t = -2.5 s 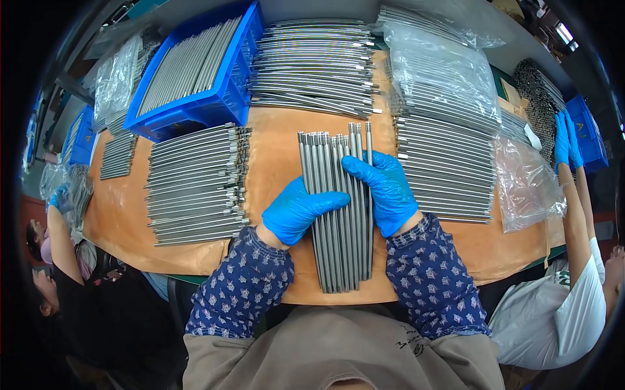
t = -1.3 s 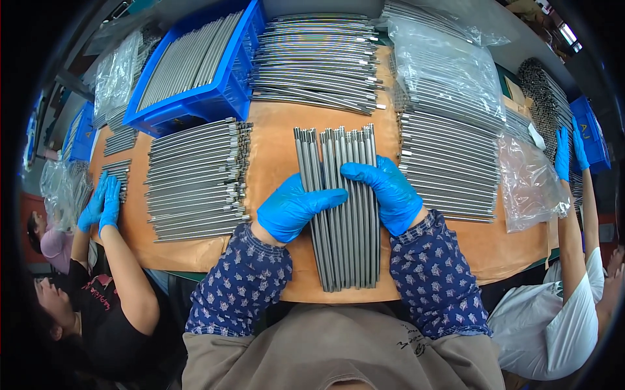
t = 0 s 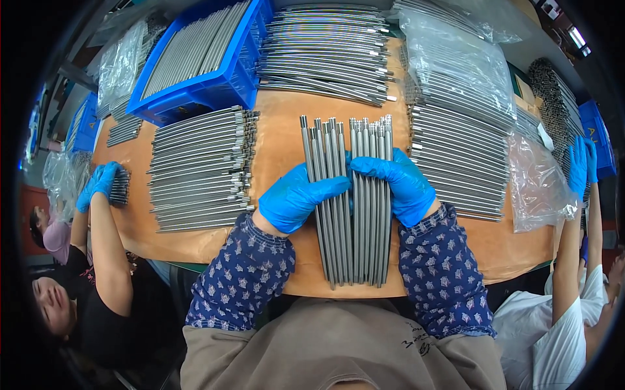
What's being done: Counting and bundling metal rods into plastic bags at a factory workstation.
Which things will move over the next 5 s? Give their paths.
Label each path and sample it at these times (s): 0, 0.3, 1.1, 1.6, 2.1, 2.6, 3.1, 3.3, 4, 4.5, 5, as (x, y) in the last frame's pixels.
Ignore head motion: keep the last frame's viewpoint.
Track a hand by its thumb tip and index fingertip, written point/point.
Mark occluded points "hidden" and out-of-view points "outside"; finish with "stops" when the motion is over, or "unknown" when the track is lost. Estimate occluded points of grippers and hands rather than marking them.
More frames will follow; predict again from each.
bundle of metal rods: (350, 203) (350, 203) (355, 202) (357, 203) (367, 212) (419, 225) (373, 219) (352, 277) (355, 283) (353, 274) (351, 279)
left hand: (346, 183)/(350, 166) (350, 182)/(352, 164) (329, 163)/(341, 167) (345, 174)/(348, 166) (375, 187)/(375, 180) (397, 278)/(403, 244) (382, 272)/(383, 243) (373, 306)/(373, 303) (358, 313)/(378, 299) (357, 307)/(364, 289) (344, 310)/(360, 293)
right hand: (359, 164)/(352, 155) (358, 163)/(350, 155) (361, 161)/(355, 155) (362, 164)/(355, 154) (359, 162)/(338, 157) (373, 270)/(369, 239) (337, 261)/(332, 232) (378, 259)/(379, 228) (371, 323)/(357, 311) (357, 322)/(350, 304) (386, 314)/(352, 295)

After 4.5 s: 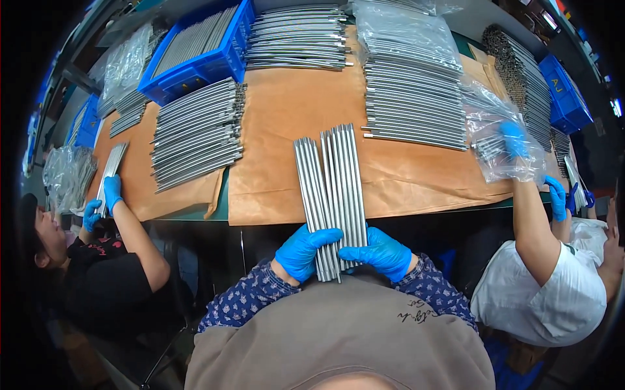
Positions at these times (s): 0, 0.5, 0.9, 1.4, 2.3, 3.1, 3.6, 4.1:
bundle of metal rods: (332, 202) (330, 203) (331, 203) (334, 204) (313, 206) (321, 199) (315, 195) (334, 119)
left hand: (339, 233)/(345, 219) (324, 226)/(340, 216) (324, 224)/(336, 220) (295, 220)/(315, 210) (274, 211)/(302, 202) (341, 214)/(355, 205) (328, 232)/(327, 229) (340, 158)/(353, 130)
right hand: (342, 252)/(334, 239) (370, 238)/(334, 229) (375, 228)/(329, 226) (376, 232)/(333, 229) (374, 245)/(343, 243) (338, 253)/(345, 242) (338, 183)/(306, 157) (280, 148)/(273, 124)

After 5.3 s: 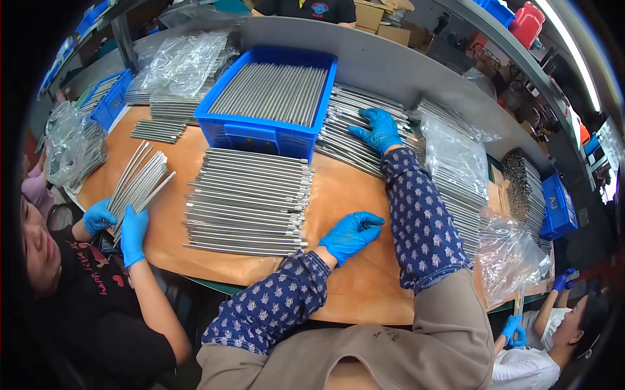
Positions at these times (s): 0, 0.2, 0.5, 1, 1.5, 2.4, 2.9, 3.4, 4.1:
bundle of metal rods: hidden hidden hidden (437, 251) (434, 257) (432, 268) (453, 259) (408, 248) (325, 246)
left hand: (377, 232)/(381, 224) (378, 230)/(381, 223) (373, 227)/(378, 218) (418, 258)/(435, 225) (413, 264)/(417, 241) (414, 273)/(411, 264) (454, 259)/(468, 247) (452, 270)/(452, 247) (365, 255)/(356, 214)
right hand: (351, 128)/(362, 113) (355, 127)/(365, 105) (424, 196)/(423, 163) (451, 263)/(454, 241) (445, 272)/(449, 245) (442, 280)/(442, 267) (446, 269)/(446, 261) (371, 267)/(370, 224) (333, 267)/(334, 240)

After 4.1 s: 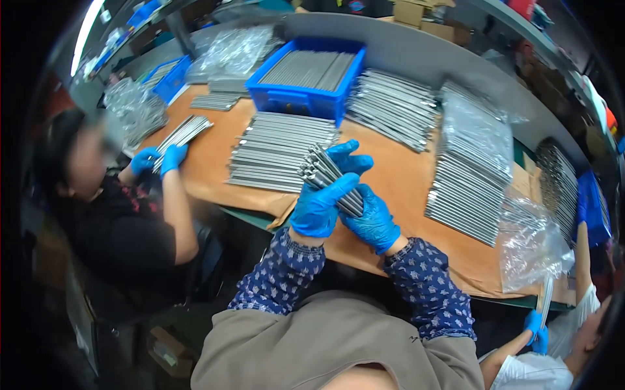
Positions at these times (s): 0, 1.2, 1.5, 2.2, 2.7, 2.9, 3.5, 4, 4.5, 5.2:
bundle of metal rods: (332, 182) (351, 208) (401, 203) (370, 195) (368, 198) (372, 202) (379, 201) stops
left hand: (355, 178)/(351, 146) (315, 174)/(320, 164) (326, 188)/(343, 170) (361, 212)/(367, 181) (365, 200)/(371, 190) (377, 209)/(380, 195) (399, 177)/(401, 184) (392, 185)/(398, 187) stops
right hand: (343, 211)/(347, 189) (347, 237)/(334, 238) (439, 184)/(430, 181) (361, 205)/(361, 196) (363, 216)/(365, 207) (359, 217)/(358, 204) (404, 143)/(398, 135) (388, 166)/(381, 177) (387, 166)/(381, 182) (387, 167)/(384, 184)

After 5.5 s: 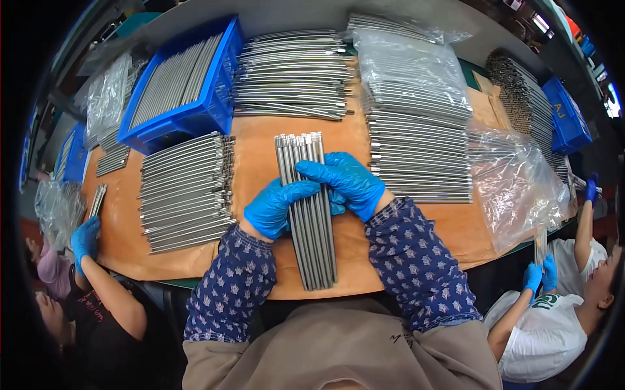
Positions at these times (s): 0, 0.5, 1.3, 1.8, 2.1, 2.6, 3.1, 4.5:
bundle of metal rods: (308, 212) (310, 211) (314, 210) (317, 210) stops
left hand: (311, 186)/(321, 177) (315, 189)/(324, 181) (320, 189)/(321, 177) (315, 187)/(320, 177) (317, 188)/(319, 176) (318, 190)/(319, 176) (320, 191)/(320, 178) (325, 192)/(329, 176)
right hand: (304, 164)/(301, 177) (307, 171)/(305, 178) (316, 164)/(307, 166) (318, 169)/(312, 166) (318, 165)/(309, 164) (315, 168)/(307, 164) (320, 167)/(310, 164) (329, 150)/(324, 152)

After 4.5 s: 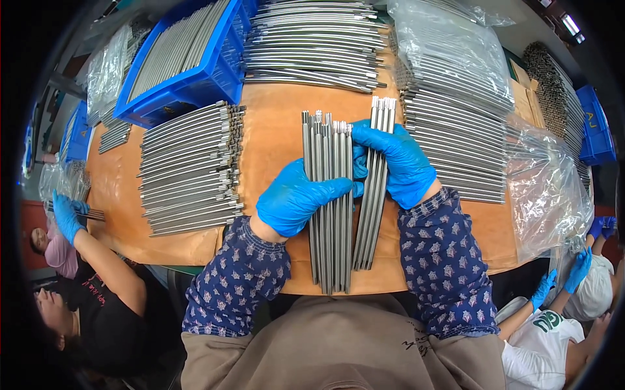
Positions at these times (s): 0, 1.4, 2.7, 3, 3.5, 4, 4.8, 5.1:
bundle of metal rods: (342, 197) (339, 203) (344, 203) (345, 204) (349, 204) (348, 204) (356, 206) (352, 206)
left hand: (350, 180)/(356, 160) (336, 174)/(339, 160) (347, 179)/(347, 163) (342, 175)/(347, 166) (346, 177)/(350, 168) (334, 164)/(339, 168) (352, 172)/(361, 158) (350, 177)/(355, 178)
right hand: (358, 129)/(351, 130) (336, 151)/(330, 149) (337, 156)/(330, 144) (340, 156)/(334, 144) (348, 155)/(338, 145) (346, 152)/(339, 144) (352, 157)/(344, 128) (346, 156)/(325, 135)

